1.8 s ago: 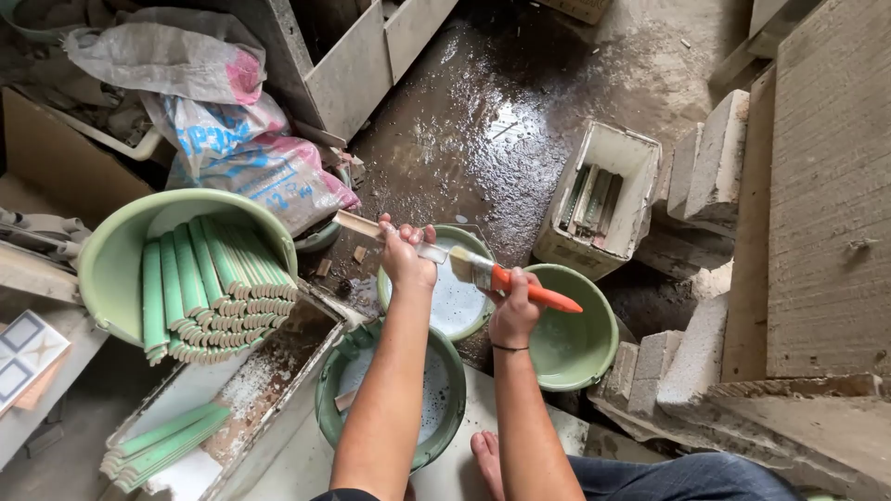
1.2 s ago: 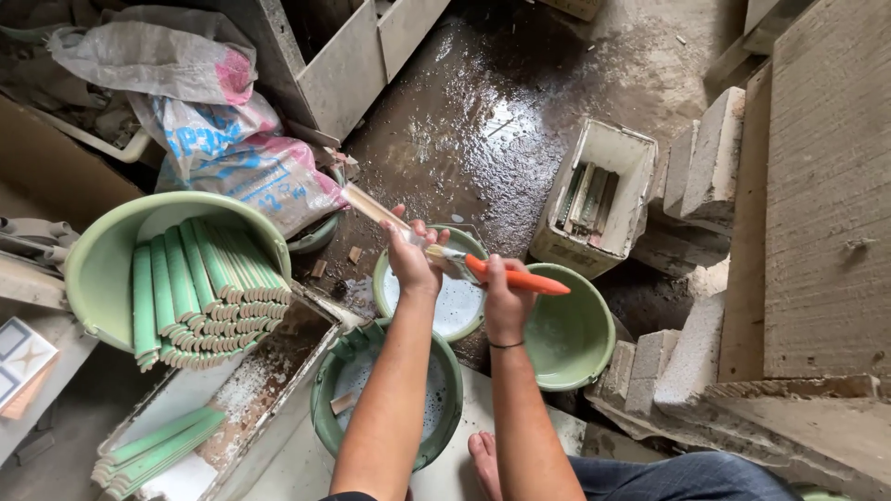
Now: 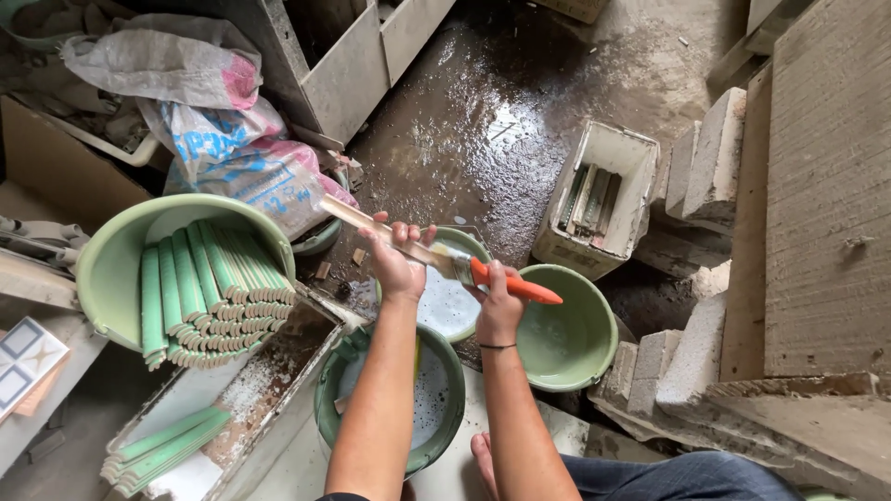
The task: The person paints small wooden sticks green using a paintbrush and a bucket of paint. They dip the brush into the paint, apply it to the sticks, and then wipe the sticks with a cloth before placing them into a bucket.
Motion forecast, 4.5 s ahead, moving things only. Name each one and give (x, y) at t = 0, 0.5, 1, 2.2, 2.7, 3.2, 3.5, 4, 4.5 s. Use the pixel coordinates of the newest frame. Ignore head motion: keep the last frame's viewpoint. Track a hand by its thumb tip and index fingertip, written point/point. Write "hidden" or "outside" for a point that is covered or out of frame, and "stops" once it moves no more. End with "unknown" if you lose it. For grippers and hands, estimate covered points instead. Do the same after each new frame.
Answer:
orange-handled paintbrush: (493, 277) (498, 272) (507, 260) (504, 262) (502, 261) (499, 260) (487, 284) (491, 282) (493, 289)
green trim strip with tan back: (386, 232) (384, 227) (447, 244) (453, 256) (451, 259) (450, 256) (430, 246) (426, 241) (375, 230)
left hand: (358, 228)/(383, 213) (360, 225)/(386, 212) (442, 235)/(465, 240) (442, 252)/(463, 251) (442, 249)/(465, 249) (439, 247)/(467, 245) (412, 235)/(435, 220) (406, 232)/(429, 216) (345, 227)/(357, 207)
right hand: (494, 260)/(488, 268) (497, 254)/(492, 266) (508, 242)/(502, 251) (507, 247)/(502, 249) (505, 246)/(499, 252) (501, 243)/(494, 247) (482, 266)/(478, 273) (487, 264)/(483, 272) (491, 274)/(486, 280)

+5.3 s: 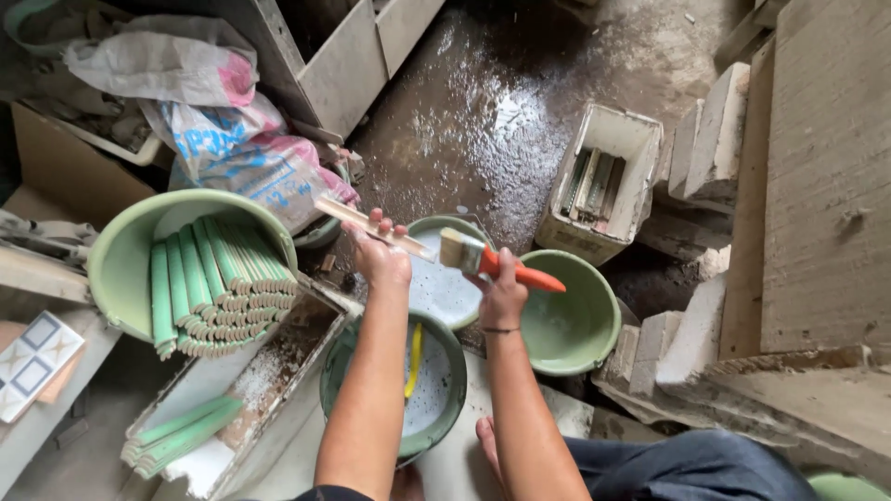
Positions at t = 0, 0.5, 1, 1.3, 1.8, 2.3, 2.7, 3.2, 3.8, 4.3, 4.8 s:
orange-handled paintbrush: (500, 264) (481, 276) (480, 281) (487, 282) (482, 277) (472, 267) (444, 261) (467, 257) (452, 274) (471, 250) (501, 246)
green trim strip with tan back: (376, 228) (383, 266) (350, 312) (340, 309) (359, 333) stops
green trim strip with tan back: hidden hidden hidden hidden hidden hidden hidden hidden (400, 264) (421, 244) (432, 260)
left hand: (344, 225)/(352, 209) (391, 251)/(405, 256) (374, 306)/(370, 307) (359, 297)/(356, 298) (422, 289)/(426, 281) (430, 278)/(431, 250) (427, 286)/(426, 285) (424, 262)/(420, 264) (406, 256)/(402, 255) (410, 238)/(407, 232) (444, 253)/(446, 253)
right hand: (504, 249)/(496, 260) (481, 261)/(481, 271) (479, 266)/(477, 275) (486, 267)/(484, 276) (469, 266)/(476, 269) (472, 250)/(473, 256) (434, 252)/(439, 252) (460, 247)/(465, 249) (443, 267)/(452, 270) (461, 238)/(470, 240) (496, 235)/(496, 241)

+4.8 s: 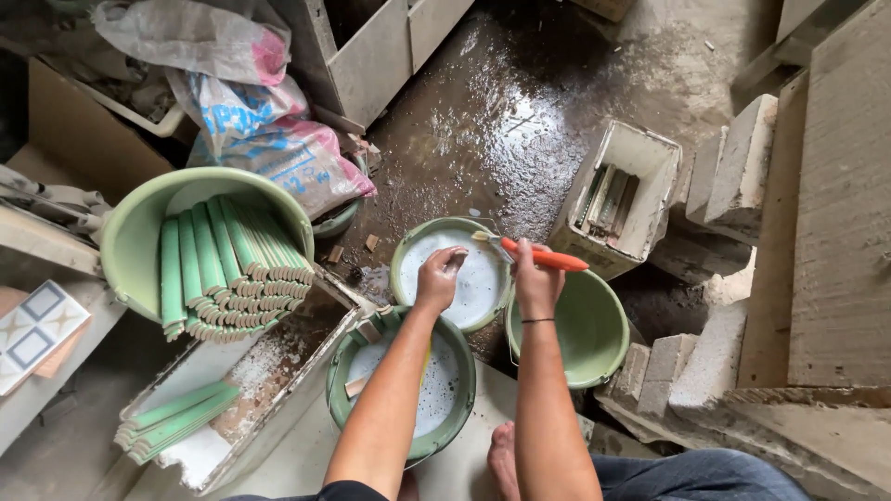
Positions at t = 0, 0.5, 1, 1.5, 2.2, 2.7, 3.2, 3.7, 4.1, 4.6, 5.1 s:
orange-handled paintbrush: (528, 253) (518, 249) (530, 262) (520, 254) (537, 258) (512, 252) (528, 251) (523, 252) (502, 265) (499, 265) (518, 273)
green trim strip with tan back: (451, 260) (455, 265) (454, 263) (453, 261) (440, 259) (443, 262) (456, 263) (454, 254) (447, 257) (439, 248) (424, 236)
left hand: (464, 255)/(466, 255) (471, 250)/(478, 258) (465, 263)/(467, 261) (469, 260)/(471, 261) (454, 257)/(457, 256) (456, 261)/(461, 257) (464, 265)/(467, 260) (454, 238)/(461, 234) (428, 222)/(445, 225) (406, 214)/(427, 210) (397, 205)/(391, 189)
right hand: (523, 241)/(522, 247) (509, 237)/(507, 244) (524, 250)/(522, 257) (512, 241)/(509, 247) (532, 247)/(526, 253) (509, 240)/(506, 249) (526, 240)/(523, 250) (526, 238)/(522, 248) (500, 250)/(495, 260) (494, 251)/(489, 258) (518, 258)/(512, 270)

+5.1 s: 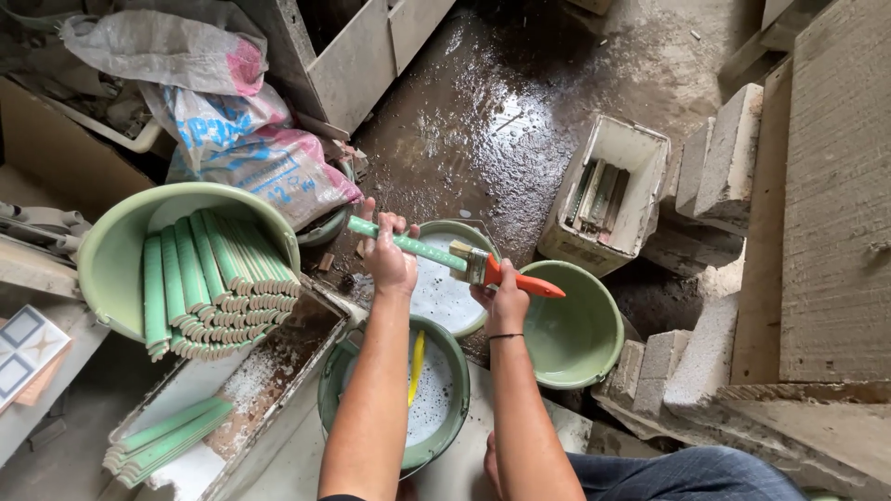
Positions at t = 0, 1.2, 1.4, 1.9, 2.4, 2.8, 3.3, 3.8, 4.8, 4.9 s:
orange-handled paintbrush: (505, 276) (514, 266) (506, 279) (513, 275) (519, 270) (500, 276) (489, 273) (487, 275) (486, 277) (483, 266)
green trim strip with tan back: (406, 244) (405, 235) (402, 237) (405, 236) (415, 233) (397, 243) (427, 243) (425, 244) (406, 230) (413, 229)
left hand: (378, 214)/(371, 198) (415, 222)/(407, 223) (412, 223)/(404, 225) (418, 223)/(407, 223) (438, 235)/(424, 221) (384, 226)/(399, 218) (422, 240)/(446, 221) (419, 241)/(445, 222) (385, 227)/(424, 223) (398, 231)/(434, 228)
right hand: (504, 261)/(499, 273) (522, 250)/(513, 259) (508, 266)/(503, 273) (520, 260)/(512, 269) (522, 255)/(515, 265) (500, 262)/(497, 270) (486, 257)/(484, 266) (489, 260)/(482, 271) (485, 261)/(476, 272) (483, 252)/(474, 263)

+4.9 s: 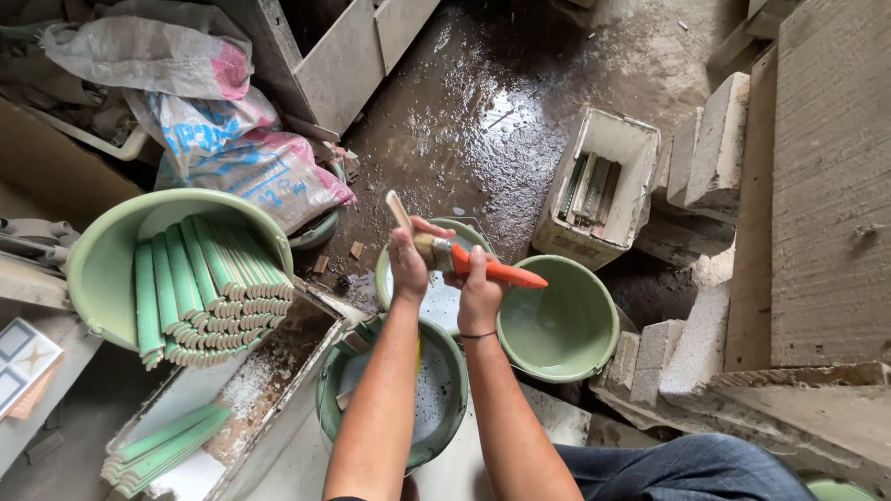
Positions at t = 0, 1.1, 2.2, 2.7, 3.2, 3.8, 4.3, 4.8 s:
orange-handled paintbrush: (477, 264) (475, 271) (470, 272) (467, 271) (467, 275) (468, 284) (469, 272) (459, 280)
green trim strip with tan back: (406, 230) (403, 238) (410, 244) (416, 246) (410, 238) (399, 246) (416, 242) (407, 241)
left hand: (391, 232)/(427, 228) (381, 230)/(425, 230) (401, 240)/(433, 231) (411, 245)/(435, 237) (396, 239)/(427, 227) (364, 224)/(402, 220) (402, 246)/(429, 230) (387, 243)/(413, 220)
right hand: (477, 250)/(468, 261) (472, 255)/(465, 265) (468, 257)/(461, 268) (467, 254)/(459, 267) (467, 257)/(457, 271) (466, 272)/(462, 283) (469, 257)/(461, 267) (458, 263)/(450, 273)

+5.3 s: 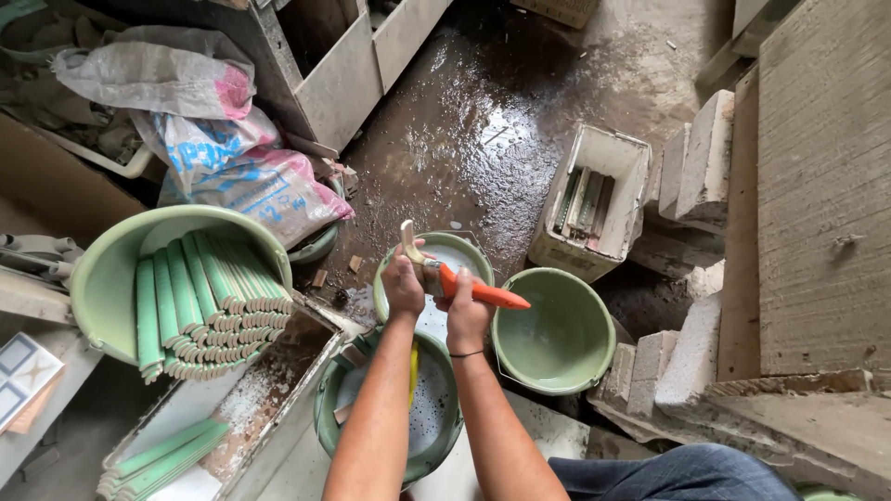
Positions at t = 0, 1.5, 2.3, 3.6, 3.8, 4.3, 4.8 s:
orange-handled paintbrush: (465, 285) (463, 290) (464, 288) (478, 287) (471, 286) (483, 287) (502, 286)
green trim strip with tan back: (412, 253) (397, 253) (383, 250) (379, 312) (367, 321) (350, 339) hidden
left hand: (400, 259)/(425, 242) (363, 240)/(402, 229) (346, 239)/(382, 227) (395, 299)/(384, 294) (379, 317)/(360, 311) (359, 323)/(347, 322) (425, 300)/(420, 298)
right hand: (464, 270)/(455, 279) (463, 275)/(454, 285) (462, 273)/(456, 280) (489, 273)/(480, 287) (481, 274)/(473, 288) (491, 275)/(482, 290) (513, 273)/(505, 284)

